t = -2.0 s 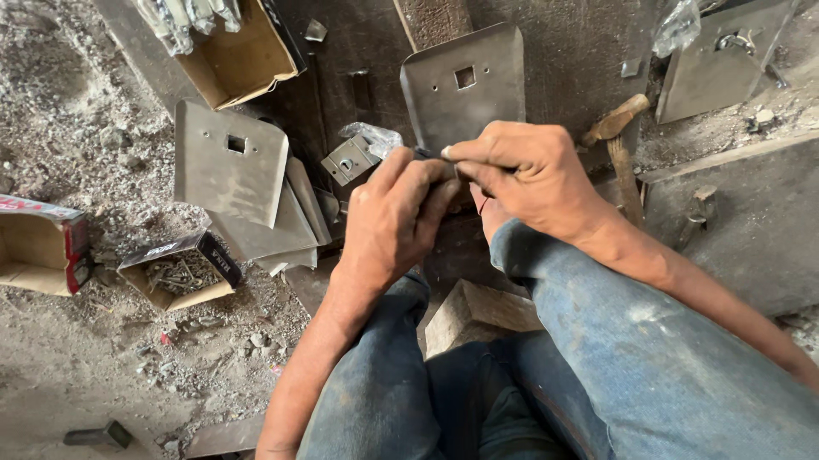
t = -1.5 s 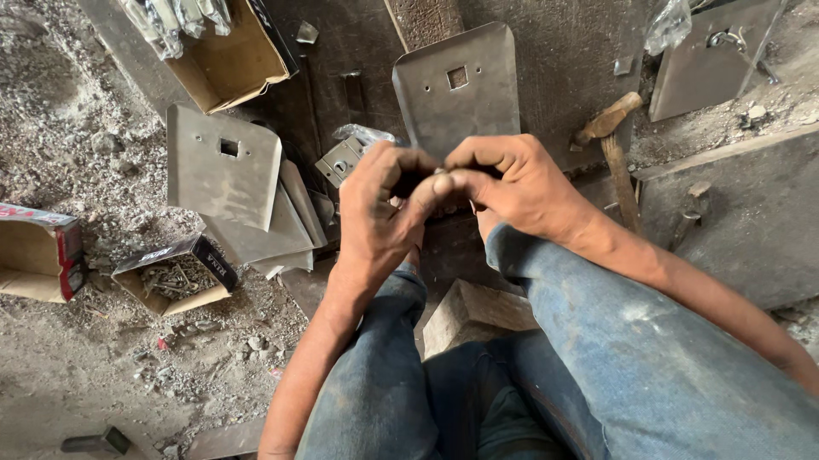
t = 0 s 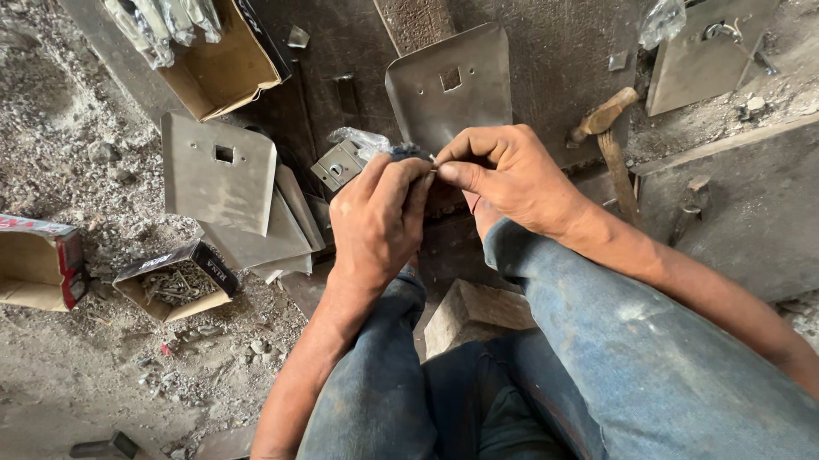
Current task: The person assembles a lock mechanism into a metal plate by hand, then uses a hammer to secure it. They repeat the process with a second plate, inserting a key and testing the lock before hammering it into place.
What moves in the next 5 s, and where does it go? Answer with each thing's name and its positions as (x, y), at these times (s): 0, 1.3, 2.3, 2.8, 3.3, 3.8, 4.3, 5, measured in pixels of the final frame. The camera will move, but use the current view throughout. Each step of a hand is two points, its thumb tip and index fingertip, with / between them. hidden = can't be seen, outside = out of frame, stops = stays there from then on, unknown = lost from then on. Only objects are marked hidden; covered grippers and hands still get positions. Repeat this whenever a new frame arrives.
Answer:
keys on a wire loop: (433, 166) (434, 175) (430, 178) (555, 73) (575, 56) stops
left hand: (431, 173)/(424, 164) (430, 175)/(427, 163) (419, 178)/(409, 170) (395, 196)/(389, 184) (189, 306)/(184, 302) (167, 294)/(153, 288) (167, 293)/(167, 295) (164, 296)/(159, 294)
right hand: (443, 171)/(437, 172) (450, 170)/(447, 171) (452, 178)/(443, 178) (548, 83)/(540, 82) (471, 113)/(475, 92) (467, 122)/(468, 99) stops

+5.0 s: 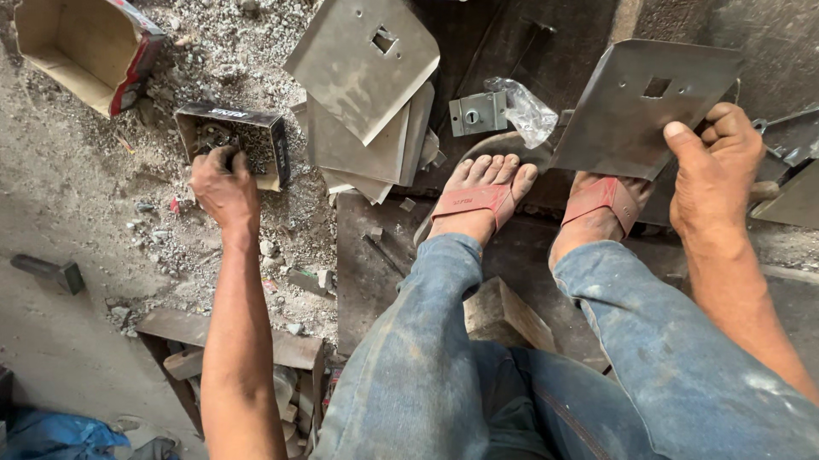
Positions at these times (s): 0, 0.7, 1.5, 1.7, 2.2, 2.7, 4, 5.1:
steel plate with square hole: (646, 109) (644, 109) (648, 110) (650, 107) (650, 107) (650, 107) (626, 132) (567, 152)
small metal lock mechanism: (477, 114) (477, 114) (477, 114) (477, 114) (464, 113) (469, 137) (719, 152) (561, 126)
small clear plastic bag: (526, 111) (526, 111) (526, 111) (526, 111) (526, 111) (555, 93) (534, 90) (534, 90)
small metal nails: hidden hidden hidden (390, 186) (488, 207) (471, 199) hidden hidden
left hand: (235, 152)/(231, 147) (245, 149)/(237, 144) (256, 140)/(258, 141) (378, 179)/(381, 180) (485, 193)/(487, 197) (467, 189)/(469, 192) (603, 153)/(575, 157) (546, 167)/(550, 148)
right hand: (667, 135)/(683, 117) (668, 134)/(683, 118) (703, 124)/(740, 94) (691, 140)/(716, 120) (508, 131)/(502, 112) (524, 144)/(528, 125) outside (614, 148)/(623, 126)

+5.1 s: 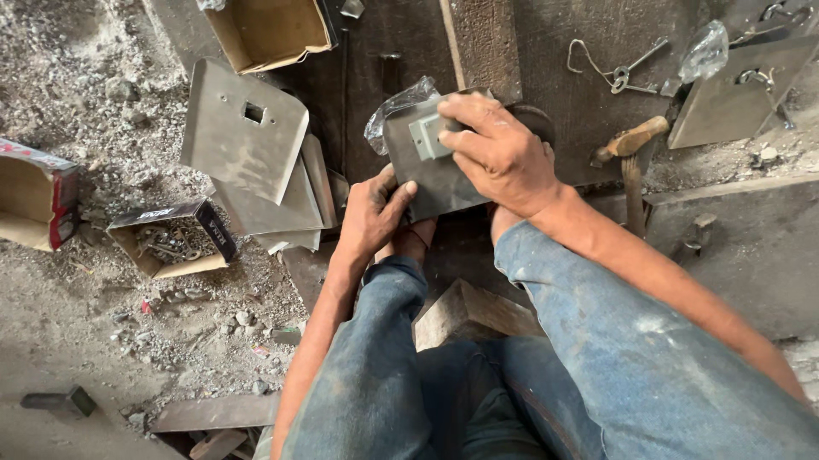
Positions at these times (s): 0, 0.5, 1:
right hand: (456, 152)/(448, 134) (463, 171)/(449, 120) (450, 171)/(463, 123)

